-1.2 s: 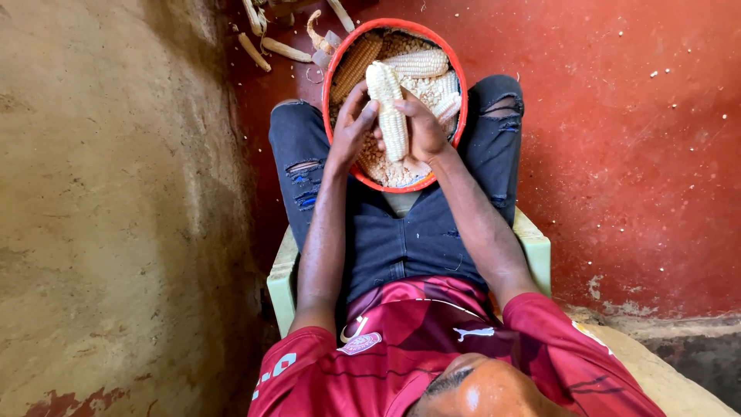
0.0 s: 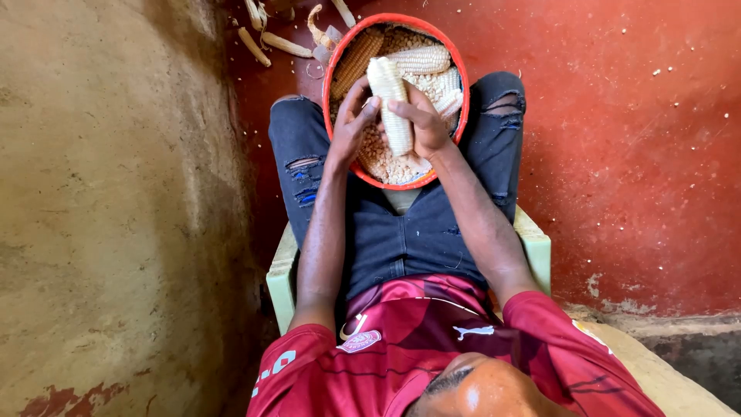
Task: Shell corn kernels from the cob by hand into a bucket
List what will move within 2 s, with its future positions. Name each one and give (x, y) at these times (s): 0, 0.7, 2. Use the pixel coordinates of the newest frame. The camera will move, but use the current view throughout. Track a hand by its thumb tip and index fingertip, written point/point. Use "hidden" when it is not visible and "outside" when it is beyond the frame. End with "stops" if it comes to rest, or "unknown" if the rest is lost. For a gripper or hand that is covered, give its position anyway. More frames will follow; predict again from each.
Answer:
white corn cob: (390, 105) (363, 99) (367, 102)
left hand: (376, 98)/(380, 76) (357, 91)/(357, 69) (355, 89)/(374, 80)
right hand: (389, 103)/(383, 89) (370, 125)/(365, 109) (372, 119)/(361, 106)

